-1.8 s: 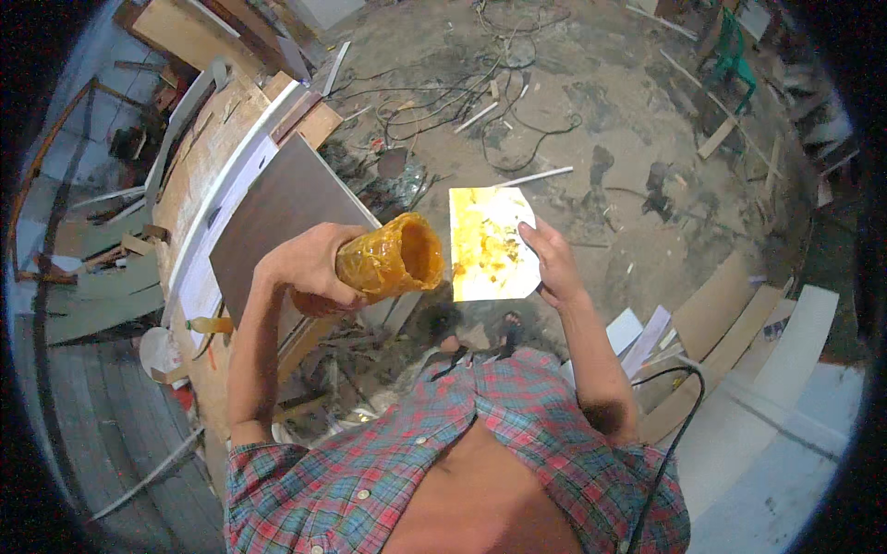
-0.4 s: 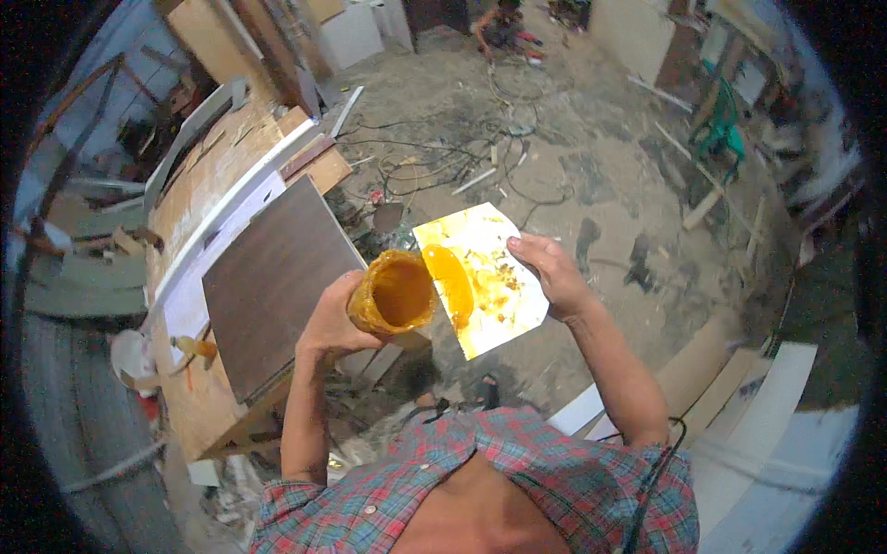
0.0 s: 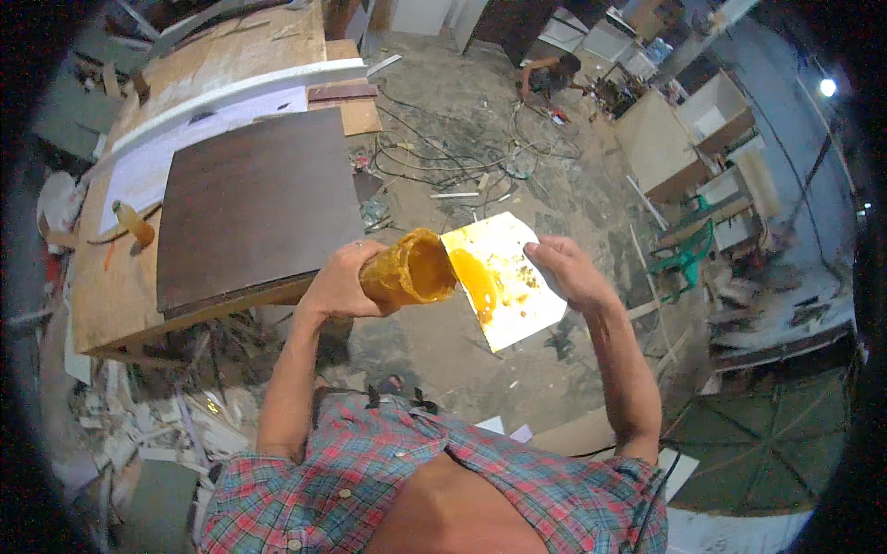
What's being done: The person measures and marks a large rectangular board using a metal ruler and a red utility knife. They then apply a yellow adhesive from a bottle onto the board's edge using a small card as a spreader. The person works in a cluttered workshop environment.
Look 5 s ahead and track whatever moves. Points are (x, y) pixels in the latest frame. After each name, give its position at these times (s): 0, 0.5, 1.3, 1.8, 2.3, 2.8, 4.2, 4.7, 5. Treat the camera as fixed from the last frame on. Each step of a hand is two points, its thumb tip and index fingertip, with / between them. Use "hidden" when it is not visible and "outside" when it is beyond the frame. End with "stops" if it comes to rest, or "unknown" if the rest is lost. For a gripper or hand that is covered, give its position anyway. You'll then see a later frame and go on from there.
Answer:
open amber glue jar: (399, 276) (302, 224) (150, 234) (106, 300) (101, 322) (115, 302) stops
white glue spreader card: (502, 280) (452, 296) (495, 223) (520, 218) (475, 230) (425, 242) (412, 220) (424, 256) (443, 281)
large dark brown laminated board: (258, 208) (258, 208) (258, 208) (258, 208) (258, 208) (291, 229) (247, 264) (252, 262) (249, 257)
left hand: (394, 305)/(391, 257) (353, 258)/(336, 225) (165, 243)/(162, 236) (114, 288)/(112, 309) (137, 329)/(125, 336) (243, 235)/(226, 218) (155, 287)/(141, 317) (155, 283)/(151, 306) (150, 289)/(149, 308)
right hand: (527, 247)/(512, 257) (474, 265)/(463, 277) (515, 213)/(491, 200) (541, 221)/(524, 216) (497, 225)/(487, 226) (440, 238)/(431, 243) (430, 228)/(427, 231) (438, 279)/(435, 260) (466, 301)/(461, 280)

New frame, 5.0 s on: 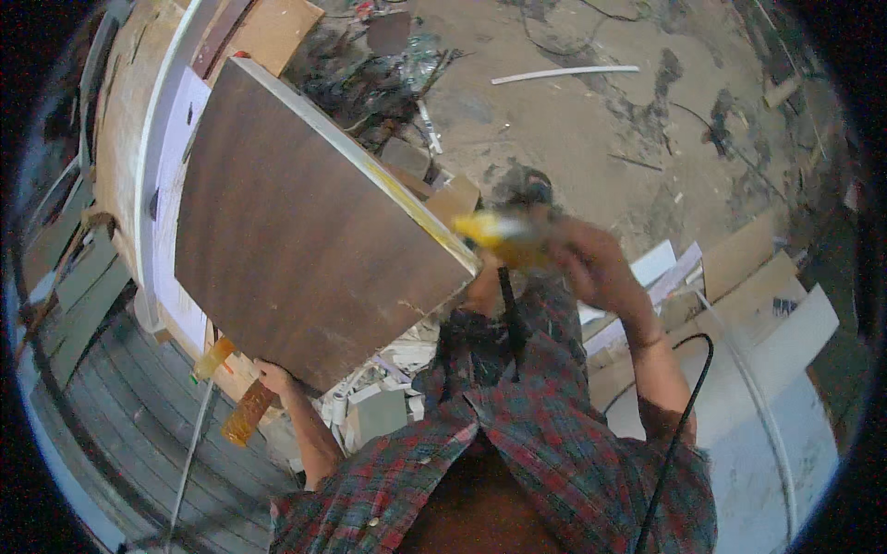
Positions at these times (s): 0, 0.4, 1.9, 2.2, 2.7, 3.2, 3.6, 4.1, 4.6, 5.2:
white glue spreader card: (502, 235) (393, 110) (395, 165) (465, 236) (515, 185) (353, 102) (357, 103) (354, 101) (344, 98) outside
large dark brown laminated board: (302, 238) (281, 262) (279, 268) (271, 268) (276, 261) (301, 246) (306, 245) (295, 250) (294, 247) (298, 237)
right hand: (547, 254)/(530, 223) (415, 101)/(407, 105) (441, 147)/(411, 145) (508, 214)/(487, 223) (550, 177)/(533, 173) (353, 70)/(356, 76) (362, 73)/(364, 79) (356, 75)/(355, 78) (345, 77)/(348, 80) outside

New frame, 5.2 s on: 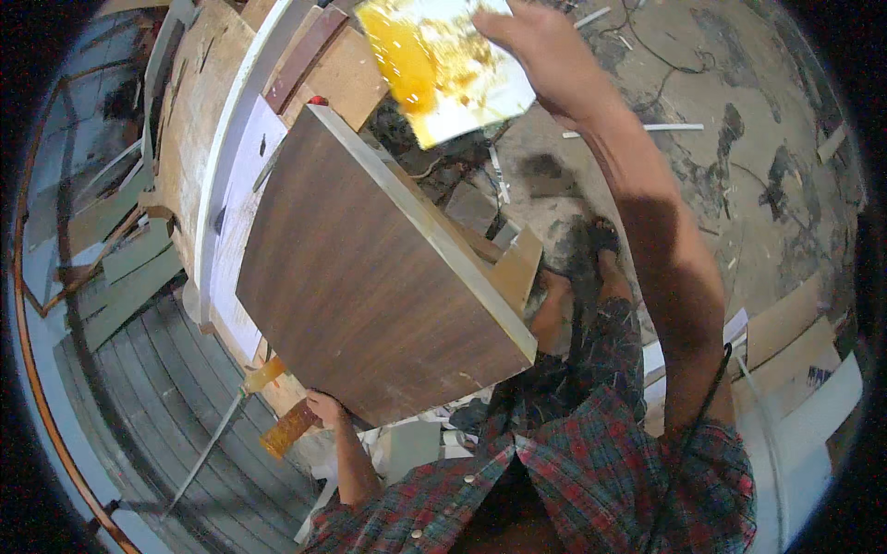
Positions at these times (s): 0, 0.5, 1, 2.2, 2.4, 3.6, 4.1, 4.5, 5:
white glue spreader card: (443, 62) (523, 179) (491, 201) (192, 293) (50, 235) (76, 324) (75, 323) (38, 303) (85, 314)
large dark brown laminated board: (363, 277) (351, 288) (360, 292) (239, 399) (241, 381) (262, 377) (263, 384) (259, 381) (247, 380)
left hand: (309, 386)/(308, 389) (490, 406)/(444, 397) (515, 358)/(459, 354) (338, 495)/(335, 500) (344, 502)/(334, 504) (373, 495)/(366, 512) (368, 491)/(364, 508) (372, 506)/(373, 517) (344, 489)/(343, 502)
right hand: (469, 20)/(463, 25) (544, 182)/(532, 166) (491, 181)/(462, 204) (158, 257)/(161, 278) (59, 207)/(54, 216) (68, 283)/(68, 324) (65, 286)/(67, 315) (26, 281)/(30, 301) (80, 276)/(80, 314)

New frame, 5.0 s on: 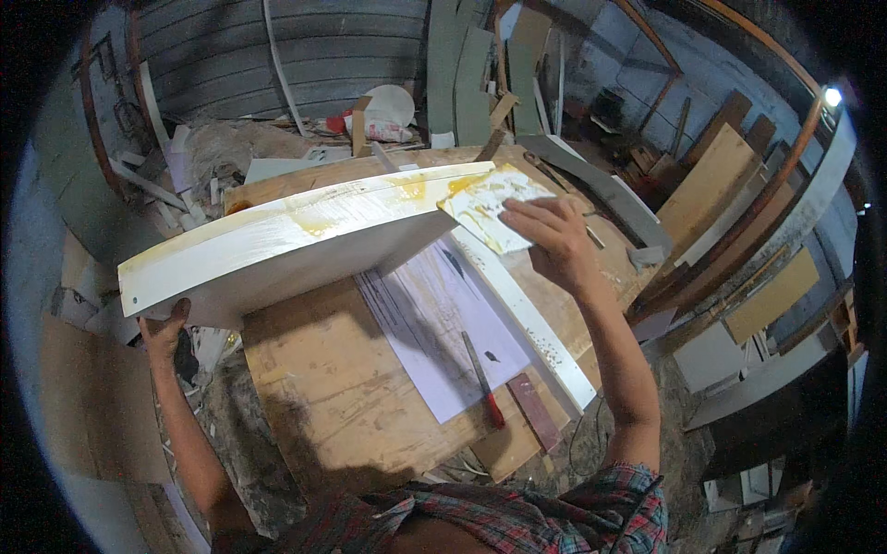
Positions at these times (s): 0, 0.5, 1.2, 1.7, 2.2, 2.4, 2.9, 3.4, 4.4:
white glue spreader card: (499, 208) (491, 192) (454, 199) (446, 196) (461, 206) (455, 192) (462, 169) (339, 290) (387, 206)
left hand: (179, 303)/(163, 288) (176, 300)/(161, 283) (188, 306)/(171, 289) (190, 307)/(175, 293) (183, 312)/(169, 293) (187, 309)/(171, 291) (191, 318)/(177, 293) (203, 297)/(173, 269) (209, 320)/(171, 284)
right hand: (530, 233)/(505, 216) (534, 208)/(506, 195) (479, 233)/(459, 204) (473, 232)/(447, 203) (503, 228)/(471, 200) (488, 220)/(462, 197) (502, 180)/(486, 161) (412, 304)/(366, 276) (420, 241)/(383, 207)

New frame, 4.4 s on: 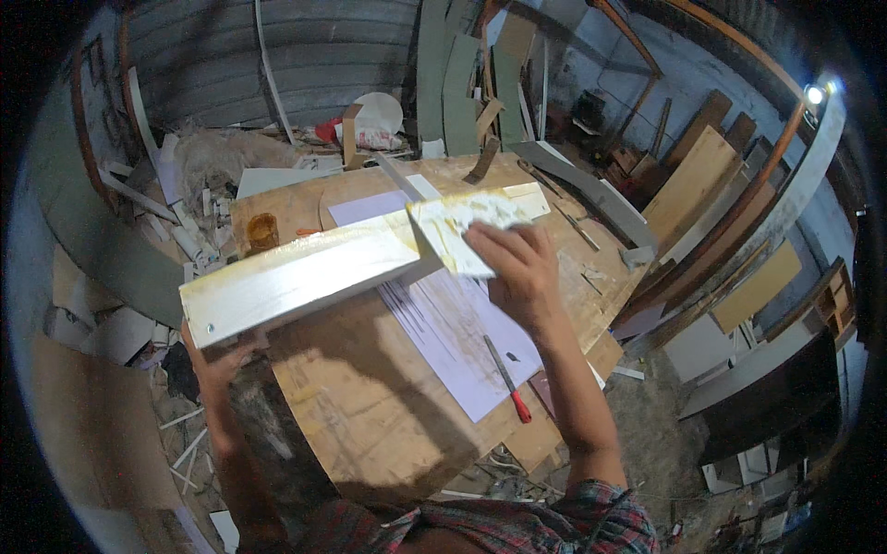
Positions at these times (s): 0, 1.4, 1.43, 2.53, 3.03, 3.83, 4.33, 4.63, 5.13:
white glue spreader card: (468, 233) (398, 261) (399, 268) (301, 432) (552, 186) (392, 212) (266, 249) (191, 270) (204, 115)
large dark brown laminated board: (360, 259) (372, 250) (369, 250) (383, 251) (389, 250) (376, 248) (356, 261) (346, 261) (377, 246)
left hand: (247, 343)/(199, 307) (261, 327)/(217, 283) (262, 328)/(218, 283) (262, 322)/(224, 278) (262, 321)/(221, 277) (263, 302)/(229, 262) (272, 306)/(236, 269) (281, 302)/(244, 266) (274, 312)/(237, 268)
right hand: (495, 263)/(470, 235) (444, 306)/(403, 271) (447, 309)/(407, 275) (373, 432)/(327, 395) (557, 160)/(564, 166) (404, 175)/(415, 177) (259, 211)/(295, 213) (170, 237)/(210, 236) outside/(252, 30)

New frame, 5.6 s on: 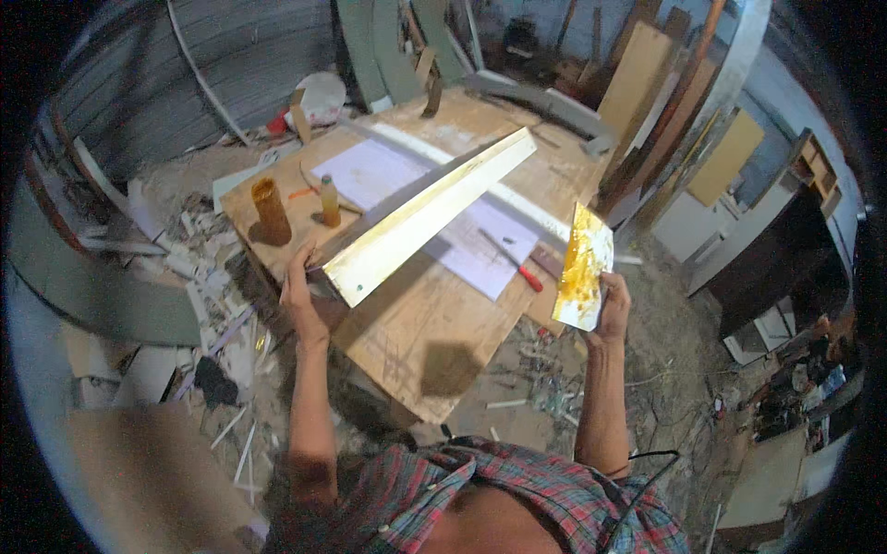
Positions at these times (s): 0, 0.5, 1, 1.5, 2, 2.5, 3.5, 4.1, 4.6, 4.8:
open amber glue jar: (272, 212) (272, 212) (272, 212) (272, 212) (272, 212) (272, 212) (284, 216) (303, 231) (302, 223) (301, 220)
white glue spreader card: (585, 267) (569, 362) (606, 388) (589, 389) (579, 392) (494, 337) (280, 190) (286, 221) (287, 193) (270, 185)
large dark brown laminated board: (416, 217) (427, 276) (426, 309) (417, 313) (411, 298) stops
left hand: (336, 271)/(309, 241) (380, 344)/(364, 327) (390, 388)/(389, 377) (385, 395)/(394, 390) (382, 403)/(401, 385) (278, 474)/(247, 459) (292, 239)/(278, 211) (303, 253)/(301, 219) stops
right hand: (604, 268)/(585, 253) (587, 364)/(575, 356) (617, 390)/(606, 384) (600, 388)/(591, 385) (591, 391)/(581, 388) (510, 351)/(500, 340) (288, 209)/(279, 188) (277, 244)/(277, 223) (273, 212)/(278, 203) (261, 203)/(264, 188)

